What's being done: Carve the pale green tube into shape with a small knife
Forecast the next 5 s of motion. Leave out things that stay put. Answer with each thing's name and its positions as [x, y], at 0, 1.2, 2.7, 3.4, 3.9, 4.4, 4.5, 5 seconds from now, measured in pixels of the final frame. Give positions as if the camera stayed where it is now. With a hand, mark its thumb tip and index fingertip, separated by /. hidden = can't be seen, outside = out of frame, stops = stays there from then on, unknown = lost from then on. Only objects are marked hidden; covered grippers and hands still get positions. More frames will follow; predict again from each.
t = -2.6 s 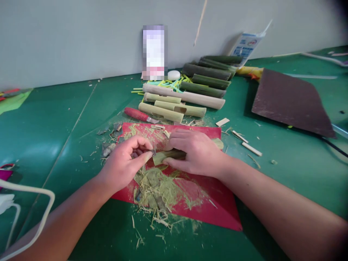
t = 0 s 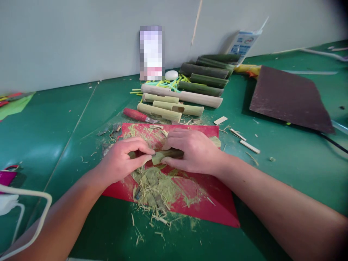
pale green bamboo tube: [185, 151] [184, 151] [182, 152] [177, 150] [183, 150] [187, 153] [188, 152] [188, 150]
left hand: [150, 155]/[154, 155] [154, 153]/[157, 157] [142, 144]/[148, 136] [141, 142]/[144, 138] [147, 146]/[150, 142] [153, 149]/[154, 144] [154, 151]/[154, 146] [154, 152]/[152, 146]
right hand: [165, 160]/[167, 155] [165, 160]/[168, 154] [184, 157]/[180, 151] [177, 155]/[176, 151] [181, 156]/[181, 149] [166, 155]/[163, 149] [165, 154]/[164, 147] [166, 152]/[166, 148]

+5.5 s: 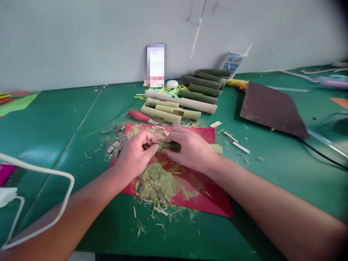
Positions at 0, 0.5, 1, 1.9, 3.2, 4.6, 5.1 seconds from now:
pale green bamboo tube: [189, 149] [190, 147] [188, 149] [182, 146] stops
small gray sandpaper scrap: [159, 146] [160, 143] [153, 141] [155, 156] hidden hidden hidden
left hand: [158, 146]/[156, 145] [158, 145]/[158, 145] [152, 137]/[153, 133] [152, 156]/[158, 156] [156, 155]/[158, 154] [157, 157]/[158, 157] [157, 154]/[161, 155]
right hand: [168, 150]/[168, 146] [166, 146]/[168, 145] [166, 153]/[167, 146] [170, 159]/[163, 151] stops

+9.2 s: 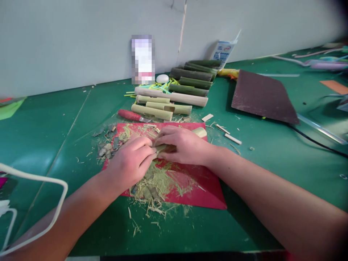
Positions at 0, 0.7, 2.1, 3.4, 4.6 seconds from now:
right hand: [159, 155]/[154, 149] [160, 154]/[156, 144] [161, 154]/[156, 145] [163, 155]/[150, 132] [164, 154]/[150, 133]

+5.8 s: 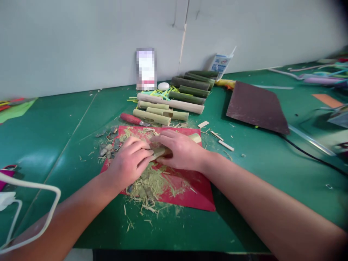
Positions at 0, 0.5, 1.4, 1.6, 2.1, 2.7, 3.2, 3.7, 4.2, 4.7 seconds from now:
pale green bamboo tube: [173, 147] [178, 146] [161, 158] [162, 158] [158, 155] [156, 146] stops
dark brown sandpaper sheet: [256, 107] [256, 107] [256, 107] [256, 107] [256, 107] [256, 107] [256, 107] [255, 94] [256, 92] hidden
left hand: [152, 157]/[155, 156] [150, 155]/[153, 153] [142, 145]/[143, 147] [143, 146]/[145, 147] [135, 139]/[135, 142] [126, 134]/[128, 140] [131, 138]/[131, 137] [128, 137]/[130, 137] [128, 138]/[131, 137] [118, 130]/[117, 114]
right hand: [161, 156]/[153, 145] [178, 150]/[181, 146] [158, 158]/[162, 156] [157, 158]/[162, 157] [157, 159]/[162, 157] [164, 151]/[164, 147] [178, 128]/[177, 117] [236, 114]/[239, 109] [252, 107]/[250, 107] unknown

